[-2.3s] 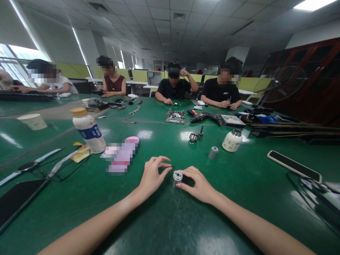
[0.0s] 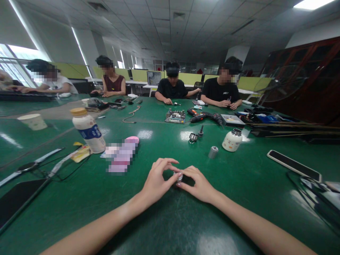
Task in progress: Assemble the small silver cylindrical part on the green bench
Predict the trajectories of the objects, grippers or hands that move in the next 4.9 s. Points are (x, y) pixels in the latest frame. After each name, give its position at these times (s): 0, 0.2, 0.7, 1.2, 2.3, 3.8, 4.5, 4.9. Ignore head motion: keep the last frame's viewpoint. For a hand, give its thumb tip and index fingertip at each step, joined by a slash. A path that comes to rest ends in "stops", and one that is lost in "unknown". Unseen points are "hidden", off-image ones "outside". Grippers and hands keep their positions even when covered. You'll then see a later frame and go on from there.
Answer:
left hand: (180, 174)/(178, 164) (178, 172)/(176, 165) (171, 170)/(171, 164) (178, 172)/(175, 163) (170, 169)/(170, 163) (178, 174)/(181, 165) (170, 167)/(169, 161) (171, 165)/(169, 156)

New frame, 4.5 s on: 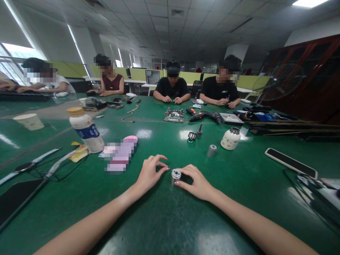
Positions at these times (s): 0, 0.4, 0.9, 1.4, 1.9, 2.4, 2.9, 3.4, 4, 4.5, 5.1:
left hand: (168, 166)/(167, 159) (170, 164)/(167, 155) (177, 171)/(176, 160) (177, 172)/(176, 160) (176, 170)/(172, 162) (176, 171)/(172, 165) (168, 166)/(162, 160) (169, 171)/(169, 165) (172, 165)/(167, 159) (178, 173)/(180, 166) (179, 172)/(179, 158)

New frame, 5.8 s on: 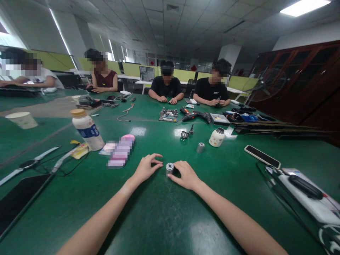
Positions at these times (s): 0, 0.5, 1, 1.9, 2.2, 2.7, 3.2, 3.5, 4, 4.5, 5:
left hand: (163, 164)/(162, 158) (162, 164)/(160, 157) (162, 165)/(165, 162) (168, 165)/(174, 166) (170, 167)/(176, 167) (172, 166)/(176, 159) (161, 161)/(163, 155) (162, 164)/(162, 157) (169, 162)/(168, 155) (174, 166)/(173, 160) (175, 167)/(174, 162)

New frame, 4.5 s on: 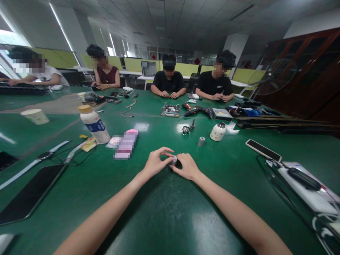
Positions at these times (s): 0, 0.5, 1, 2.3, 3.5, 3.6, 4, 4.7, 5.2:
left hand: (175, 159)/(174, 153) (176, 159)/(175, 155) (176, 159)/(175, 157) (176, 160)/(172, 156) (175, 158)/(172, 153) (172, 155)/(168, 152) (168, 158)/(166, 154) (175, 159)/(171, 152) (178, 168)/(173, 155)
right hand: (171, 167)/(174, 163) (171, 166)/(175, 162) (174, 165)/(177, 163) (172, 167)/(175, 162) (172, 168)/(175, 163) (172, 168)/(175, 162) (172, 168)/(174, 162) (174, 167)/(176, 164) (181, 166)/(176, 149)

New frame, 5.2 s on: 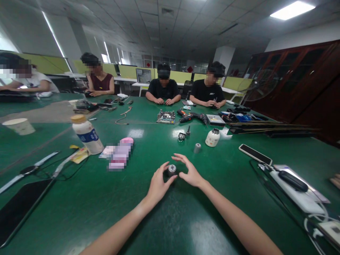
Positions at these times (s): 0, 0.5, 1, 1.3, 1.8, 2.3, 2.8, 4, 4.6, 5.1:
small silver cylindrical motor: (172, 171) (173, 178) (175, 177) stops
left hand: (175, 176)/(170, 163) (175, 182)/(173, 178) (177, 182)/(177, 175) (178, 183)/(178, 176) stops
right hand: (179, 174)/(173, 156) (171, 175)/(170, 171) (187, 172)/(187, 168) (186, 171)/(186, 169) (174, 174)/(175, 173) (177, 169)/(179, 164) (182, 167)/(183, 162) (176, 175)/(175, 170) (178, 173)/(179, 163) (184, 169)/(185, 164)

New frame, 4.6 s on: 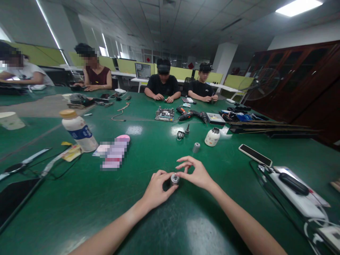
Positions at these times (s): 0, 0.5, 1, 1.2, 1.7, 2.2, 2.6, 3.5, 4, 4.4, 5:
right hand: (175, 175)/(176, 164) (182, 170)/(183, 165) (181, 171)/(182, 166) (175, 175)/(176, 171) (178, 169)/(177, 165) (181, 169)/(181, 165) (182, 172)/(182, 167) (173, 179)/(174, 170) (178, 170)/(179, 167) (181, 170)/(182, 169) (174, 175)/(175, 176)

